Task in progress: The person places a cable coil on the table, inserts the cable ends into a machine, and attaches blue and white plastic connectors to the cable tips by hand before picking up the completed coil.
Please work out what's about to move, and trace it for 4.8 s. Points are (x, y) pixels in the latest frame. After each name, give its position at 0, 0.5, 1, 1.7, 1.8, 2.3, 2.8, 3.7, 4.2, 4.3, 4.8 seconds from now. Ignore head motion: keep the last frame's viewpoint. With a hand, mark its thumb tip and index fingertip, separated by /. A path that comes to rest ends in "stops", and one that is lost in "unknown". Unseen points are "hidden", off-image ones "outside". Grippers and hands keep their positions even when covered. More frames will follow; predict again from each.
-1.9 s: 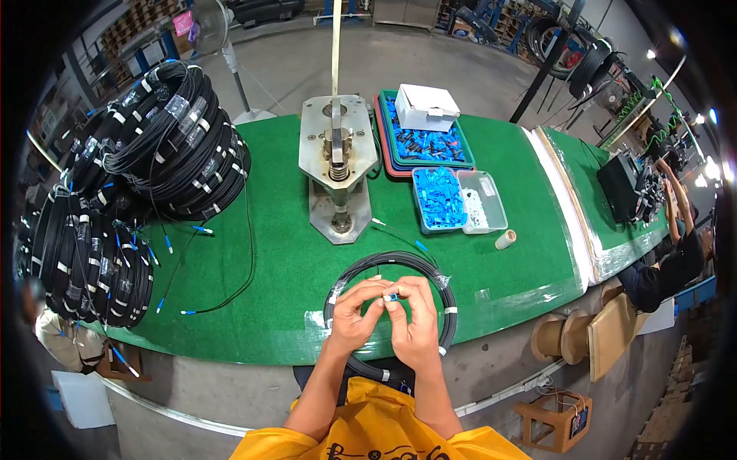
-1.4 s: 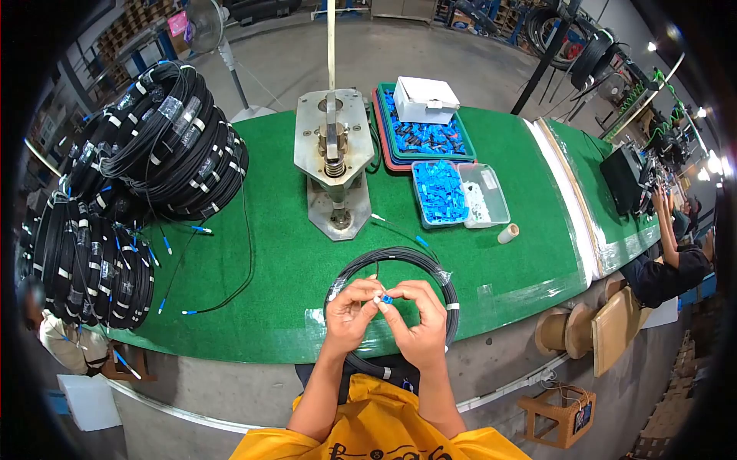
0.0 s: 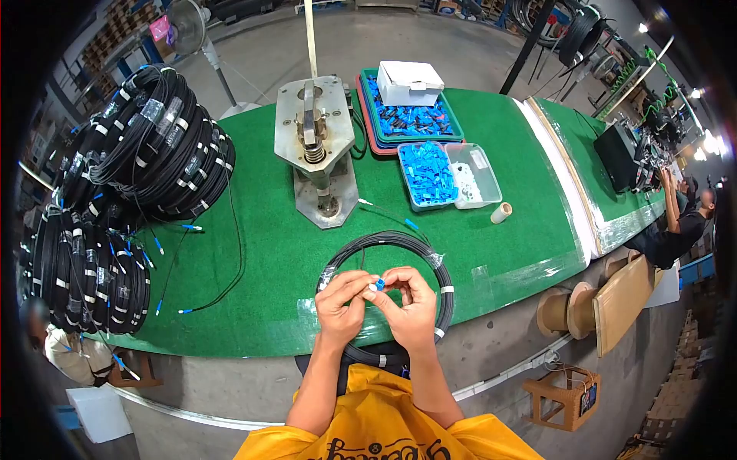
blue plastic connector housing: (379, 284) (374, 284) (378, 290) (373, 301) (371, 301) (374, 301) (382, 294) (383, 296) (381, 295) (382, 295) (386, 300)
left hand: (363, 287)/(374, 277) (367, 286)/(370, 279) (365, 286)/(374, 276) (366, 291)/(375, 281) (366, 291)/(375, 281) (366, 291)/(374, 283) (373, 286)/(378, 276) (371, 283)/(378, 274) (373, 282)/(379, 274) (373, 283)/(378, 275) (380, 280)/(382, 272)
right hand: (367, 294)/(382, 281) (368, 298)/(377, 282) (370, 295)/(383, 285) (365, 301)/(379, 296) (366, 300)/(378, 296) (365, 299)/(382, 300) (373, 290)/(391, 290) (371, 295)/(391, 294) stops

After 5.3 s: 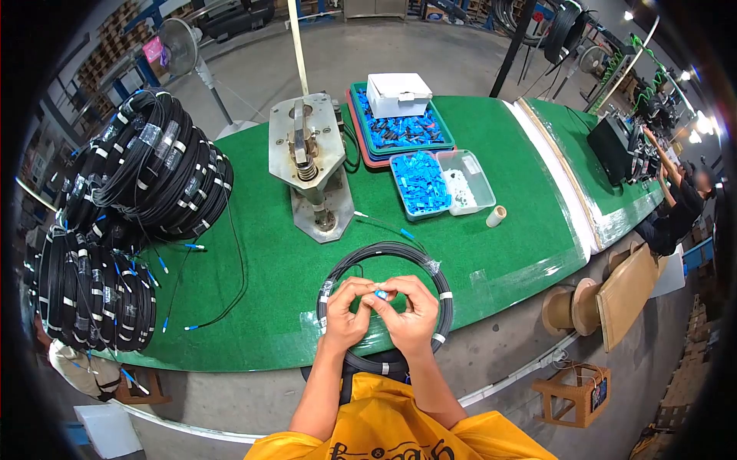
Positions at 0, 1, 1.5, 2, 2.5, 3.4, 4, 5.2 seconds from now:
blue plastic connector housing: (381, 293) (382, 282) (407, 282) (413, 277) (425, 282) (417, 283) stops
left hand: (373, 295)/(374, 291) (374, 290)/(373, 287) (389, 284)/(392, 272) (383, 293)/(386, 282) (391, 290)/(393, 280) stops
right hand: (369, 298)/(384, 287) (376, 287)/(382, 278) (406, 286)/(410, 273) (423, 274)/(418, 266) (431, 282)/(430, 275) (418, 287)/(414, 278) stops

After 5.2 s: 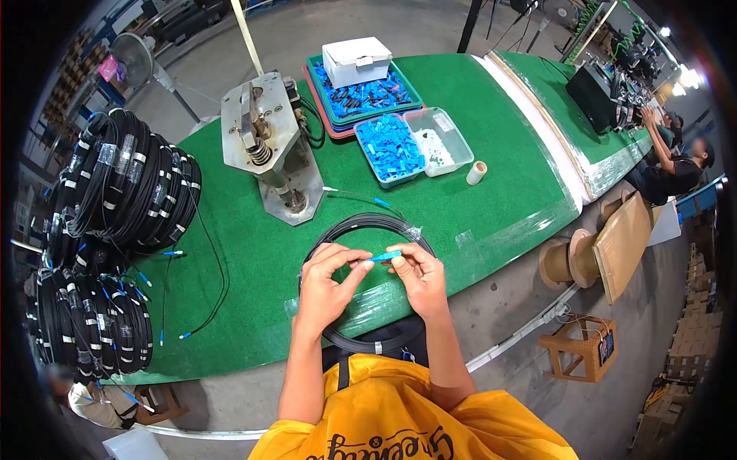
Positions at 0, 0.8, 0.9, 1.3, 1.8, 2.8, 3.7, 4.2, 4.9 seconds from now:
black cable coil: (368, 283) (372, 283) (372, 283) (371, 284) (369, 281) (369, 266) (434, 235) (435, 223) (436, 206)
blue plastic connector housing: (391, 255) (389, 254) (388, 254) (387, 259) (383, 255) (374, 198) (446, 183) stops
left hand: (370, 267)/(367, 255) (370, 260)/(366, 255) (369, 259)/(365, 255) (367, 263)/(365, 259) (373, 259)/(373, 253) (363, 202)/(362, 197) (441, 184)/(439, 182) (444, 188)/(445, 178) (437, 181)/(437, 179)
right hand: (393, 260)/(388, 251) (390, 257)/(391, 251) (388, 258)/(390, 252) (388, 260)/(385, 256) (378, 261)/(379, 253) (378, 232)/(387, 200) (449, 206)/(451, 189) (446, 204)/(446, 181) (450, 154)/(446, 150)

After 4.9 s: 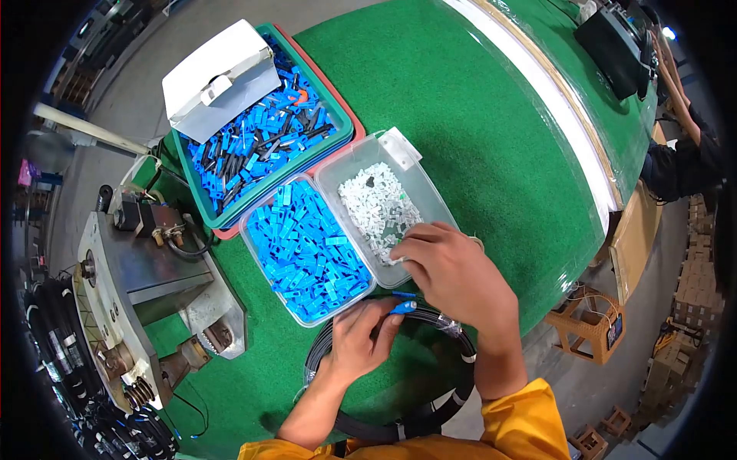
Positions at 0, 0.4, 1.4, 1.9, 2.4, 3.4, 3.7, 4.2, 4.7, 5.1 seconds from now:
black cable coil: (390, 373) (390, 372) (390, 378) (390, 380) (389, 379) (389, 383) (388, 383) (388, 383) (389, 400) (379, 397)
blue plastic connector housing: (404, 307) (409, 305) (392, 305) (397, 304) (399, 304) (386, 307) (394, 303) (397, 303) (406, 327) (352, 385)
small white plastic cap: hidden hidden (404, 299) (408, 300) (407, 302) (393, 296) (401, 295) (403, 296) (419, 324) (354, 394)
left hand: (393, 310)/(393, 302) (402, 312)/(397, 302) (383, 312)/(382, 294) (388, 311)/(387, 292) (387, 312)/(389, 293) (384, 313)/(383, 306) (388, 316)/(382, 313) (391, 317)/(385, 316) (393, 330)/(397, 321) (363, 366)/(365, 353)
right hand: (414, 259)/(404, 252) (396, 253)/(396, 251) (415, 309)/(420, 297) (418, 308)/(422, 293) (421, 303)/(420, 294) (390, 321)/(397, 294) (395, 318)/(405, 288) (400, 318)/(405, 294) (411, 341)/(429, 308) (409, 341)/(432, 309)

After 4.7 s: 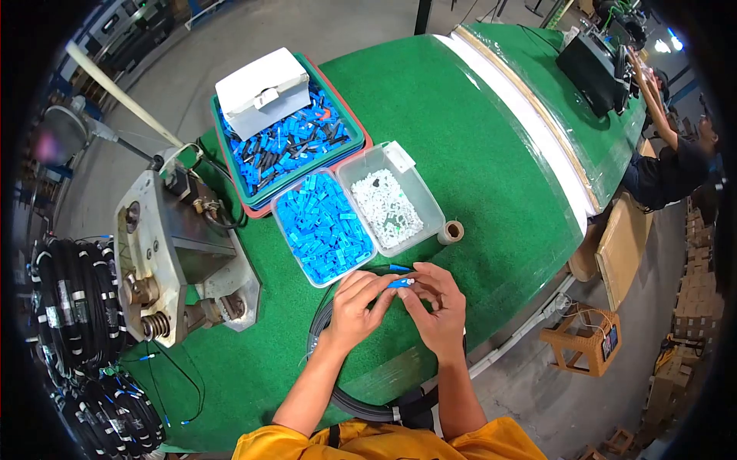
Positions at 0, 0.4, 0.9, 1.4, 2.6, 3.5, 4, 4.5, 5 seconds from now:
black cable coil: (386, 353) (376, 360) (356, 395) (303, 427) (295, 431) stops
blue plastic connector housing: (401, 283) (352, 345) (323, 377) (253, 418) (218, 343) (265, 355) (253, 360) (251, 347) hidden
small white plastic cap: (411, 281) (354, 355) (326, 384) (258, 424) (217, 336) (269, 351) (255, 355) (252, 342) hidden
left hand: (390, 290)/(393, 278) (363, 328)/(366, 311) (325, 363)/(324, 349) (254, 406)/(249, 399) (224, 378)/(220, 371) (236, 373)/(237, 367) (236, 372)/(238, 366) (241, 374)/(242, 366) (234, 377)/(234, 369)
right hand: (404, 292)/(418, 265) (404, 308)/(422, 275) (382, 340)/(390, 320) (292, 368)/(300, 355) (257, 373)/(235, 350) (264, 365)/(255, 342) (262, 371)/(251, 364) (263, 365)/(244, 363) (244, 373)/(232, 363)

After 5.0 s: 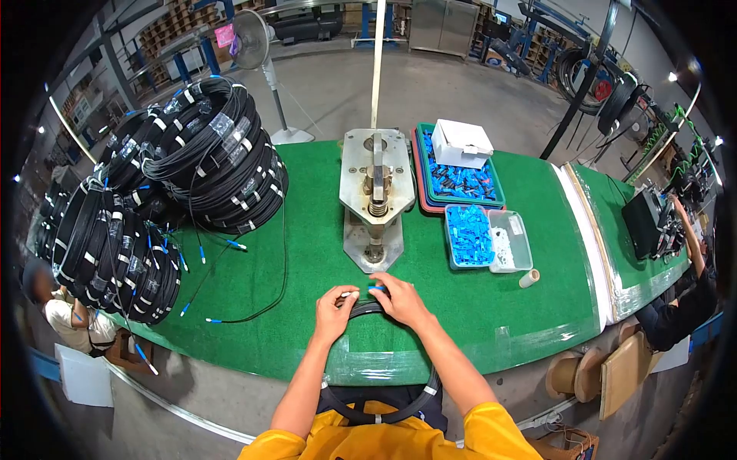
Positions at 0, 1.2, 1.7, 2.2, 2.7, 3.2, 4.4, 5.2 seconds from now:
black cable coil: (377, 361) (375, 339) (378, 330) stops
left hand: (354, 294)/(356, 289) (365, 293)/(363, 273) (365, 269)/(364, 263) (363, 257)/(365, 254) (364, 251)/(363, 259) (364, 253)/(363, 261) (365, 253)/(363, 260) (361, 258)/(362, 253)
right hand: (374, 292)/(372, 278) (389, 292)/(399, 279) (394, 266)/(400, 264) (401, 254)/(402, 254) (394, 253)/(399, 258) (393, 254)/(398, 258) (386, 256)/(387, 252) (389, 256)/(392, 253)

